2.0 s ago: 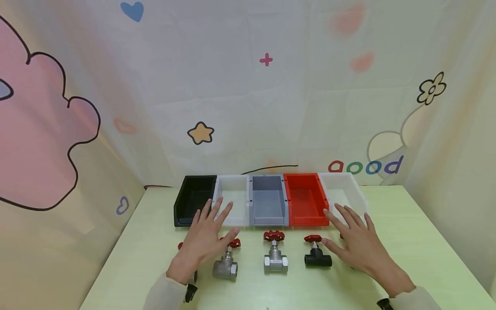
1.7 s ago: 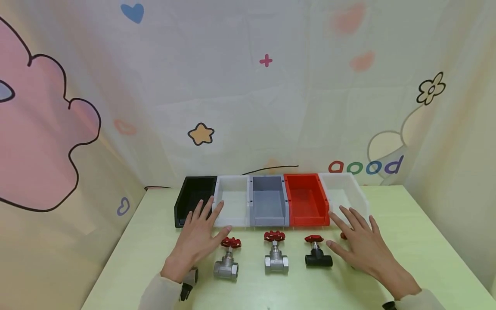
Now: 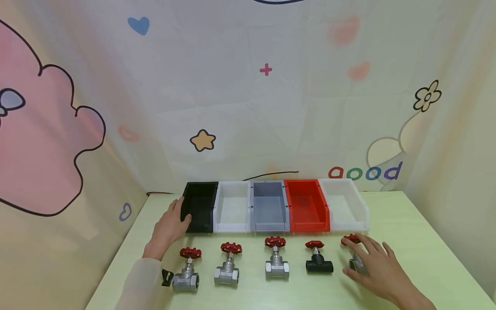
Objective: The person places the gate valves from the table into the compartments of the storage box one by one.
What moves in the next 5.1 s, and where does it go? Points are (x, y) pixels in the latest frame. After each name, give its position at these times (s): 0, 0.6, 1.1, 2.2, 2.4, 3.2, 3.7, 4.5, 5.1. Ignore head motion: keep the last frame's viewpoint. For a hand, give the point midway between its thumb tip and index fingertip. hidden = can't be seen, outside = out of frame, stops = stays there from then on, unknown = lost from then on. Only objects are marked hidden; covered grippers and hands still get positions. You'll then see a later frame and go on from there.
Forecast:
silver gate valve with red handwheel: (356, 255) (356, 255) (356, 255) (357, 254) (356, 254) (356, 255) (356, 250) (357, 240) (357, 230)
right hand: (338, 248) (342, 255) (345, 259) (347, 261) (347, 262) (347, 262) (347, 257) (347, 248) (347, 239)

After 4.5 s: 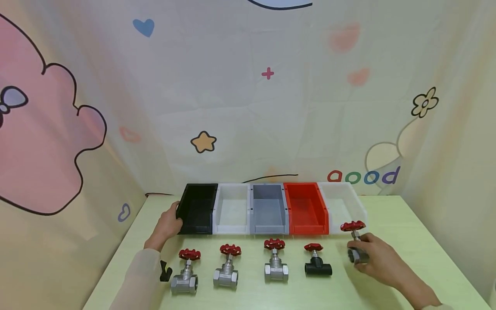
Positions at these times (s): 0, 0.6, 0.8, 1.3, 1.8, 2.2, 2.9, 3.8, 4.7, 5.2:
silver gate valve with red handwheel: (357, 243) (357, 233) (357, 229) (356, 222) (352, 216) (351, 207) (348, 202) (344, 203) (341, 205) (340, 206)
right hand: (346, 251) (345, 241) (345, 238) (344, 232) (341, 224) (340, 215) (337, 210) (334, 210) stops

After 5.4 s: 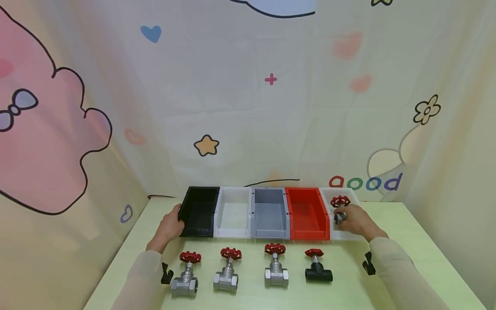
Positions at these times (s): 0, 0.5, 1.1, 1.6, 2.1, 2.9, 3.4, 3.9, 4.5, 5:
right hand: (332, 216) (330, 217) (330, 218) (331, 218) (332, 215) (334, 203) (333, 202) (330, 201) (332, 206) (328, 218)

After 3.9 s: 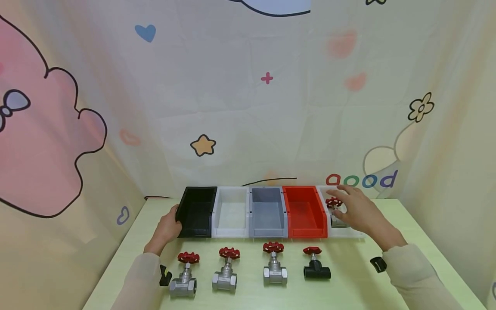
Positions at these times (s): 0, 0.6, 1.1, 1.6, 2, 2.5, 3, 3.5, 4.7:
right hand: (327, 199) (329, 204) (326, 216) (325, 228) (322, 236) (318, 242) (315, 248) (314, 253) (308, 263)

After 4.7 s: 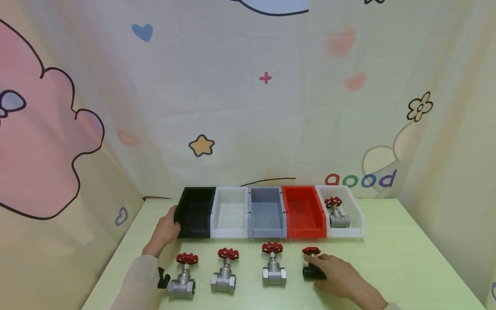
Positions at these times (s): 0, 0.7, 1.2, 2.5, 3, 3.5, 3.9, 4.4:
black gate valve with red handwheel: (314, 264) (313, 264) (313, 264) (315, 253) (314, 242) (316, 231) (319, 222) (314, 214)
right hand: (307, 264) (308, 266) (308, 267) (309, 256) (309, 246) (311, 236) (313, 228) (309, 221)

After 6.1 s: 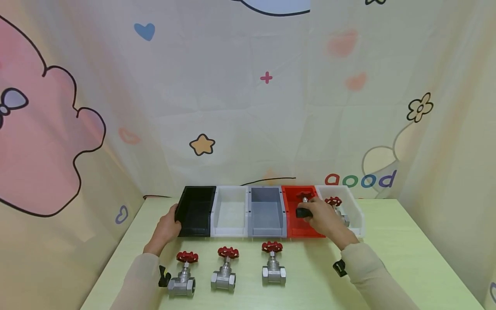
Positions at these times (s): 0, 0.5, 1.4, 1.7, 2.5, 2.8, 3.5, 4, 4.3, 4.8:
black gate valve with red handwheel: (305, 206) (303, 208) (300, 212) (299, 213) (299, 215) stops

